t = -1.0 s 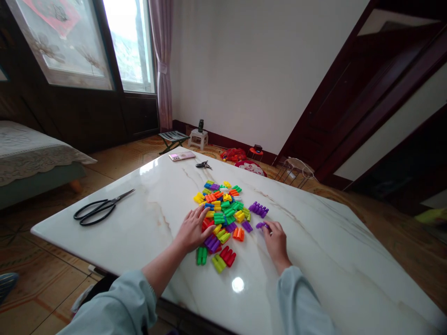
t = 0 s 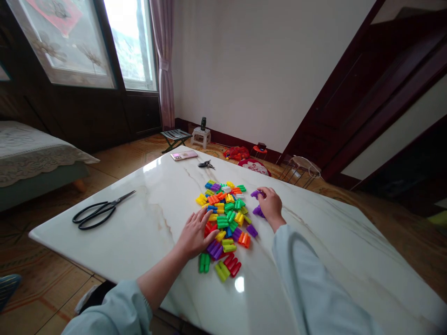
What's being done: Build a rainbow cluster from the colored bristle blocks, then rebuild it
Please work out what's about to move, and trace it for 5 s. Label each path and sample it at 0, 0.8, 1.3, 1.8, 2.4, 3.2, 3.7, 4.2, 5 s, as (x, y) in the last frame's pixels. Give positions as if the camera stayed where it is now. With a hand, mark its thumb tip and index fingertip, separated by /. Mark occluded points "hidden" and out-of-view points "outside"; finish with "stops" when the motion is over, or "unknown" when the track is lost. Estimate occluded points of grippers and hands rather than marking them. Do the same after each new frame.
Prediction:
purple bristle block: (256, 194) (252, 204) stops
purple bristle block: (251, 231) (251, 231) (257, 233) (283, 226) (278, 218) stops
purple bristle block: (237, 234) (237, 234) (237, 234) (237, 234) (237, 234) (237, 234) (238, 231) (241, 230) (253, 246)
left hand: (217, 232)/(213, 212) (217, 232)/(213, 212) (216, 231)/(213, 212) (217, 231)/(213, 212) (217, 232)/(213, 213) (217, 231)/(213, 212) (216, 231)/(213, 212) (217, 231)/(214, 213) (209, 221)/(210, 208)
right hand: (261, 196)/(257, 191) (257, 202)/(254, 198) (255, 235)/(257, 230) (284, 227)/(284, 220) (278, 221)/(276, 214) (277, 223)/(277, 216) (235, 238)/(236, 227) (235, 234)/(236, 229) (252, 244)/(249, 236)

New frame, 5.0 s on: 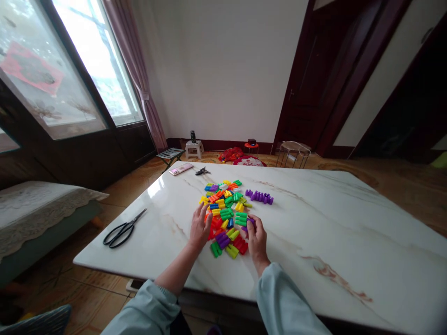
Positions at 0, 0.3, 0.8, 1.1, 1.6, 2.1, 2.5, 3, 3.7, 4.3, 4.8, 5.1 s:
purple bristle block: (251, 221) (246, 221) (262, 220) (267, 221) (255, 222) (261, 205) (257, 202) (260, 201) (256, 198) stops
orange bristle block: (244, 233) (244, 233) (244, 233) (244, 233) (244, 233) (244, 233) (244, 233) (244, 233) (244, 233) (241, 226) (242, 216) (243, 216)
left hand: (212, 213)/(211, 203) (241, 224)/(236, 211) (227, 217)/(226, 208) (212, 218)/(204, 208) (211, 221)/(204, 213) stops
right hand: (250, 221)/(248, 217) (247, 224)/(243, 219) (262, 220)/(264, 219) (267, 221)/(270, 221) (255, 223)/(255, 219) (262, 208)/(261, 206) (258, 204)/(256, 201) (264, 203)/(264, 200) (261, 208)/(257, 202) (239, 220)/(239, 213) (241, 222)/(239, 211) (232, 230)/(230, 224)

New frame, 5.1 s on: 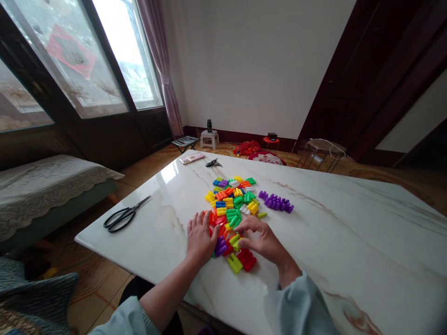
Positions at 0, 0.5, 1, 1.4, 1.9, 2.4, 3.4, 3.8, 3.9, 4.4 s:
purple bristle block: (221, 247) (220, 245) (220, 242) (219, 243) (226, 228) (286, 216) (287, 209) stops
right hand: (236, 241)/(235, 232) (224, 248)/(218, 238) (224, 241)/(223, 241) (225, 247)/(219, 238) (229, 232)/(227, 229) (292, 215)/(289, 210) (274, 218)/(270, 215) (281, 217)/(278, 213) (275, 212)/(273, 214) (263, 212)/(262, 216)

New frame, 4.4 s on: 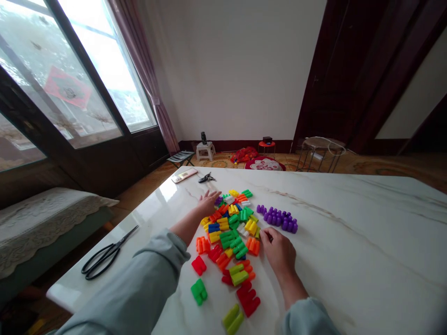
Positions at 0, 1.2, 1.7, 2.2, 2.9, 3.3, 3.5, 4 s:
purple bristle block: (261, 209) (261, 209) (261, 209) (264, 211) (270, 212) hidden hidden hidden
purple bristle block: (219, 200) (245, 230) (320, 230) (302, 223) (295, 221) (270, 227) (268, 226) (265, 225)
left hand: (212, 207)/(221, 192) (248, 232)/(243, 242) (249, 215)/(253, 202) (265, 209)/(268, 208) (240, 239)/(243, 229) (214, 270)/(209, 243) stops
right hand: (263, 232)/(262, 235) (249, 233)/(246, 229) (324, 235)/(318, 235) (309, 227)/(305, 228) (305, 223)/(302, 222) (273, 229)/(268, 224) (275, 228)/(272, 222) (265, 235)/(259, 231)

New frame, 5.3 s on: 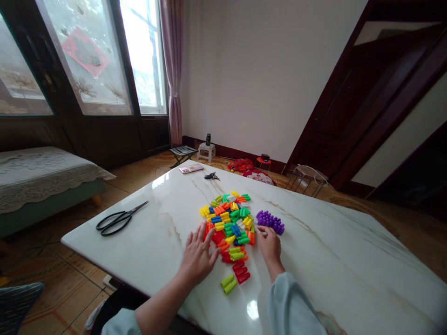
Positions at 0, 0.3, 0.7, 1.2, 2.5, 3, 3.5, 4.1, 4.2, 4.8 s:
blue bristle block: (236, 230) (235, 229) (243, 227) (273, 238) (241, 232) stops
green bristle block: (242, 238) (242, 238) (242, 238) (242, 238) (239, 238) (288, 239) (269, 234) (261, 227) stops
right hand: (261, 231)/(258, 228) (236, 233)/(238, 222) (244, 229)/(245, 223) (269, 235)/(271, 236) (245, 232)/(242, 228) (286, 240)/(288, 241) (273, 238)/(274, 235) (266, 234)/(264, 235) (264, 236)/(261, 233) (262, 238)/(257, 228)

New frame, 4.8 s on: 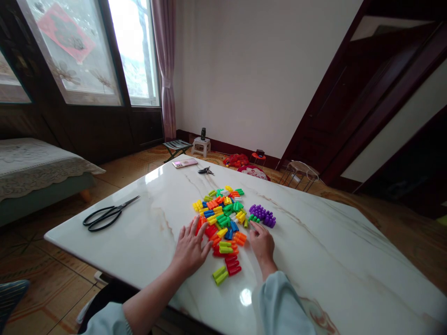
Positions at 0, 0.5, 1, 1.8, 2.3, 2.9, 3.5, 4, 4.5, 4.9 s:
green bristle block: (237, 206) (237, 206) (236, 203) (270, 231) (265, 224) stops
green bristle block: hidden hidden hidden (227, 209) (227, 209) (227, 209) (227, 209) (225, 207) (273, 238) (268, 231)
right hand: (254, 231)/(250, 222) (252, 228)/(250, 222) (237, 206)/(236, 200) (275, 232)/(274, 229) (269, 231)/(267, 232) (266, 234)/(263, 229) (250, 225)/(245, 219) (229, 206)/(224, 205) (277, 241)/(276, 236) (271, 235)/(270, 229)

